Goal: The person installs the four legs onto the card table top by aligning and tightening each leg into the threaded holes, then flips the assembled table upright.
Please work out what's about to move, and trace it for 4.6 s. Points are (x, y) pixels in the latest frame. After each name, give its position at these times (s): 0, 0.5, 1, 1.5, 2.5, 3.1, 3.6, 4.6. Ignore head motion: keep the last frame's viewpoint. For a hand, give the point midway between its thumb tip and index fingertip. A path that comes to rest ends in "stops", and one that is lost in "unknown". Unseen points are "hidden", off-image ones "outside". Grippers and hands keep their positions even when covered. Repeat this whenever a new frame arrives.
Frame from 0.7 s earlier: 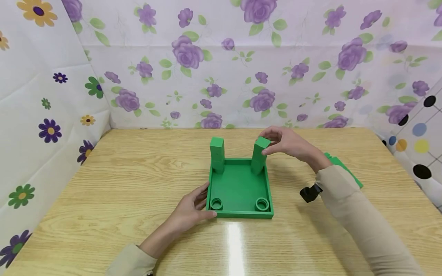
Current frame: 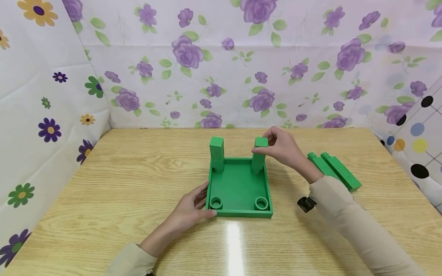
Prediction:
green square table leg: (323, 168) (323, 168) (323, 168) (323, 168) (323, 168) (324, 172) (321, 171) (310, 159)
right hand: (255, 145) (255, 145) (255, 145) (257, 146) (322, 171) (324, 178) (324, 181) (315, 151)

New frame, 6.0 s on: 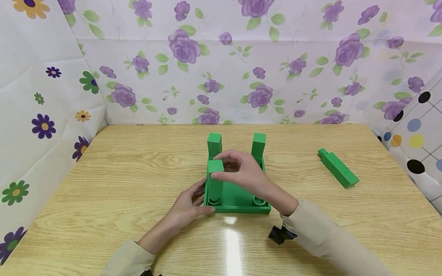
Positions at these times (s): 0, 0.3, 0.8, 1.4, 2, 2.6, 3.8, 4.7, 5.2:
right hand: (211, 167) (208, 173) (208, 177) (206, 181) (202, 176) (203, 179) (204, 181) (205, 178) (206, 178)

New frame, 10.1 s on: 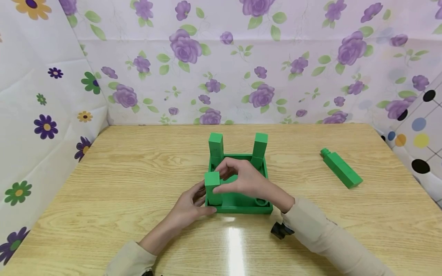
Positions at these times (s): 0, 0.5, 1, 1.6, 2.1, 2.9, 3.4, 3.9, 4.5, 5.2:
green square table leg: (341, 169) (341, 169) (341, 169) (341, 169) (341, 169) (341, 169) (341, 169) (342, 168) (342, 168) (336, 154)
right hand: (213, 182) (212, 181) (208, 178) (208, 180) (208, 180) (268, 165) (332, 162) (345, 175) (344, 178) (342, 162)

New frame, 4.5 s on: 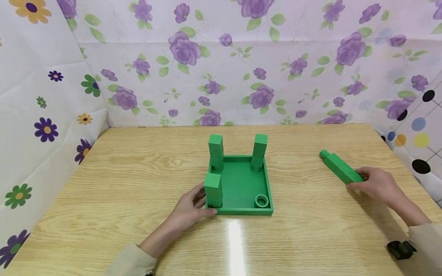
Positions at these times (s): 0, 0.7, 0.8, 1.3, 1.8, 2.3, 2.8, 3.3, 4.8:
green square table leg: (342, 169) (336, 155) (332, 156) (315, 156) (289, 168) (272, 183) (266, 190) stops
right hand: (344, 178) (342, 162) (339, 159) (321, 149) (292, 155) (268, 171) (260, 180) stops

